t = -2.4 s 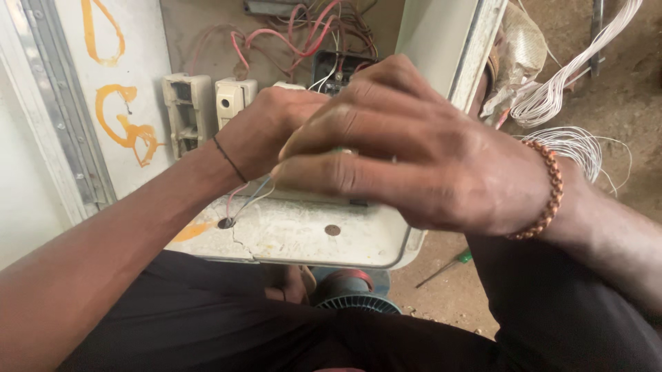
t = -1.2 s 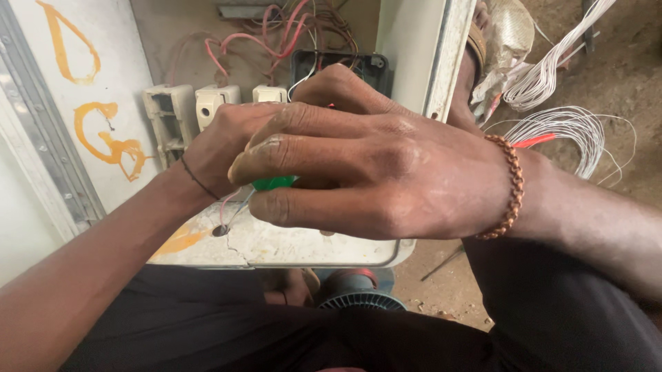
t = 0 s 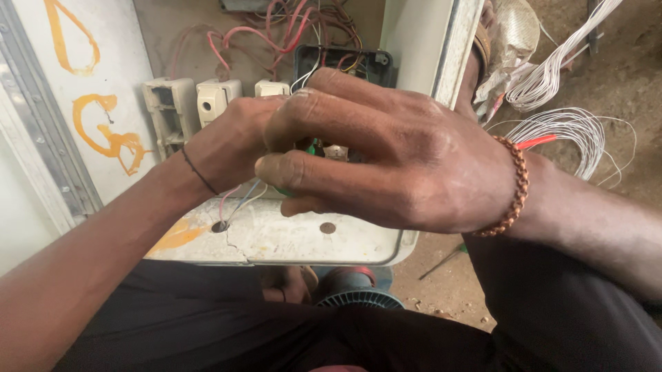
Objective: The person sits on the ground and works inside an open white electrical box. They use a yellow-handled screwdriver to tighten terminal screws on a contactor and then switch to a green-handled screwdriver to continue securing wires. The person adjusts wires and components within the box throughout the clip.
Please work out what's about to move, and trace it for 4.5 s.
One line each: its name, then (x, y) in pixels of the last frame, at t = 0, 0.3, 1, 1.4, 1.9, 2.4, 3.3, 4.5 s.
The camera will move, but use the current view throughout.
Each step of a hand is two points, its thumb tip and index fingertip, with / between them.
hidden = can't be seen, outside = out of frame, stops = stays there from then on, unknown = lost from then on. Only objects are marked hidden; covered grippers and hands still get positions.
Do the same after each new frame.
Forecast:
large green-handled screwdriver: (302, 155) (305, 163) (287, 158) (298, 155) (280, 160) (290, 172) (328, 164) (371, 124)
left hand: (297, 151)/(304, 134) (300, 157)/(308, 144) (295, 144)/(303, 126) (298, 145)/(304, 132) (304, 143)/(310, 128) (311, 150)/(315, 129) (337, 137)/(348, 117) (366, 108)/(387, 118)
right hand: (289, 216)/(272, 170) (277, 233)/(284, 185) (299, 227)/(242, 192) (289, 221)/(233, 187) (317, 170)/(236, 175) (313, 217)/(244, 190) (351, 182)/(302, 172) (426, 189)/(417, 177)

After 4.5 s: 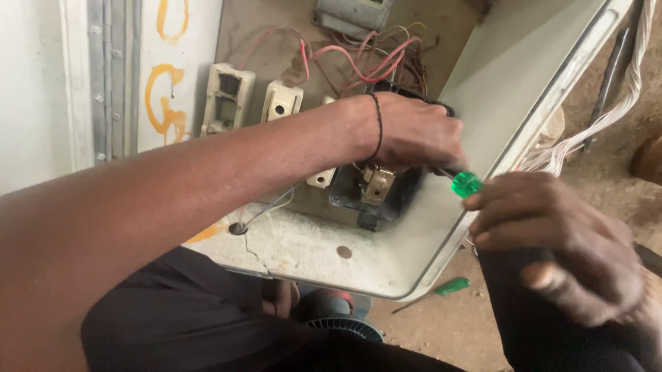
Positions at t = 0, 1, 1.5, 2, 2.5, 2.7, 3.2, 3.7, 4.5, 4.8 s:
large green-handled screwdriver: (467, 185) (474, 202) (455, 180) (481, 188) (497, 191) (490, 193) (494, 197) (500, 197) (468, 206) (499, 188)
left hand: (421, 155)/(439, 170) (415, 159)/(427, 173) (416, 155)/(429, 166) (431, 156)/(434, 165) (437, 175)/(438, 170) (440, 167)/(438, 172) (431, 158)/(436, 173) (437, 159)/(438, 171) (429, 170)/(440, 188) (428, 186)/(446, 169)
right hand: (522, 261)/(499, 244) (504, 280)/(511, 231) (545, 224)/(523, 255) (506, 241)/(514, 210) (535, 242)/(530, 218) (553, 243)/(578, 232) (578, 263)/(585, 240) (559, 261)/(583, 245) (511, 297)/(505, 288) (566, 276)/(570, 234)

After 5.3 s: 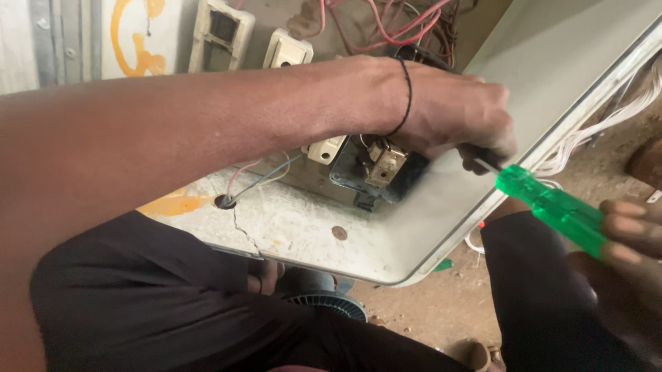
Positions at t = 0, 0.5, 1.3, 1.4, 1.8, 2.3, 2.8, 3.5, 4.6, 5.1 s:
large green-handled screwdriver: (521, 186) (513, 193) (516, 192) (515, 192) (521, 190) (516, 191) (511, 193) (501, 197) (524, 194) (521, 196)
left hand: (469, 154)/(475, 165) (459, 152)/(464, 167) (448, 152)/(461, 156) (450, 141)/(459, 155) (448, 143)/(452, 149) (450, 147)/(455, 152) (439, 139)/(450, 151) (443, 146)/(457, 167) (460, 153)/(468, 167) (441, 151)/(458, 168)
right hand: (575, 261)/(617, 254) (562, 271)/(600, 258) (563, 286)/(578, 253) (570, 284)/(592, 252) (579, 277)/(617, 253) unknown

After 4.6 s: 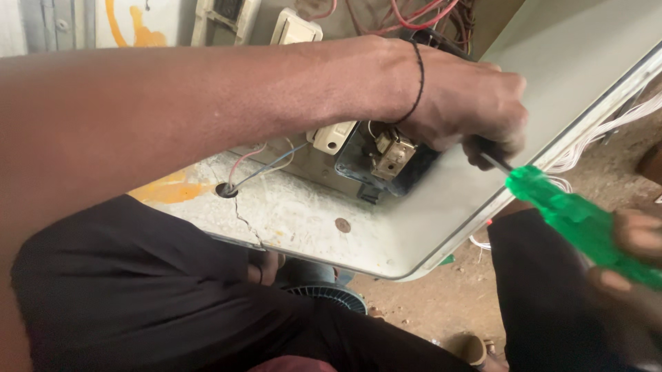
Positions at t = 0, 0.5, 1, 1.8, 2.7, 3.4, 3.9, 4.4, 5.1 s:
large green-handled screwdriver: (536, 190) (532, 192) (506, 202) (515, 188) hidden hidden hidden outside outside
open white electrical box: (339, 37) (339, 37) (339, 37) (339, 37) (339, 37) (339, 37) (339, 37) (339, 37) (317, 75)
left hand: (473, 145)/(482, 160) (453, 143)/(471, 160) (452, 142)/(468, 170) (467, 146)/(469, 155) (586, 68)/(648, 46) (561, 324)/outside (621, 247)/(637, 242) (423, 178)/(429, 144) (358, 276)/(366, 223)
right hand: (577, 288)/(590, 264) (573, 287)/(588, 261) (550, 301)/(539, 262) (549, 288)/(564, 286) (580, 284)/(631, 272) (431, 263)/(436, 261) (633, 276)/outside outside outside

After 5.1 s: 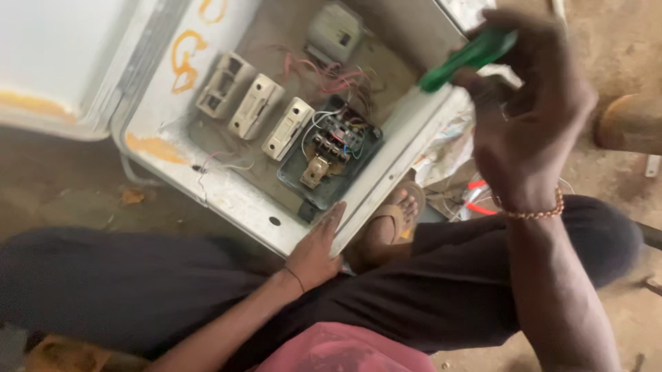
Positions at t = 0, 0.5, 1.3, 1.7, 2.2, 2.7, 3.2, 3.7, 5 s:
large green-handled screwdriver: (447, 70) (362, 138) (364, 121) (349, 137) (339, 151) (337, 154) (334, 159) hidden (315, 157)
left hand: (346, 251)/(342, 197) (315, 153)/(325, 141) (328, 142)/(336, 134) (340, 152)/(356, 139) (337, 160)/(351, 145) (334, 159)/(351, 149) (334, 158)/(348, 151) (333, 157)/(339, 155) (342, 161)/(342, 152)
right hand: (466, 68)/(488, 35) (364, 141)/(367, 118) (370, 128)/(371, 102) (355, 146)/(354, 123) (343, 163)/(340, 139) (342, 169)/(342, 150) (347, 168)/(336, 156) (328, 159)/(330, 178) (341, 178)/(312, 165)

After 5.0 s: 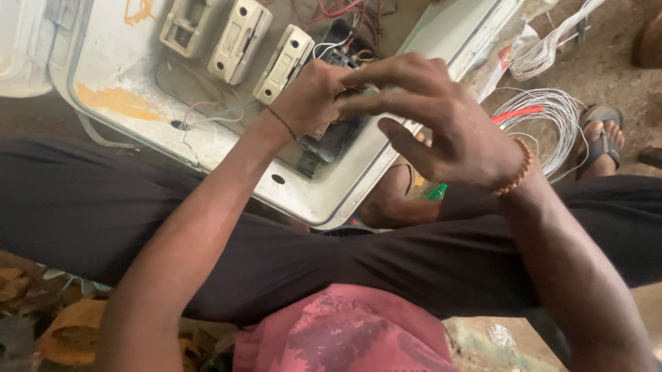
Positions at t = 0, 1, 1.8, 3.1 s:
large green-handled screwdriver: (350, 95) hidden (449, 32) hidden
left hand: (363, 101)/(363, 89) (361, 97)/(362, 85) (328, 71)/(342, 44) (325, 56)/(343, 49)
right hand: (384, 121)/(348, 106) (379, 119)/(350, 87) outside (349, 83)/(358, 57)

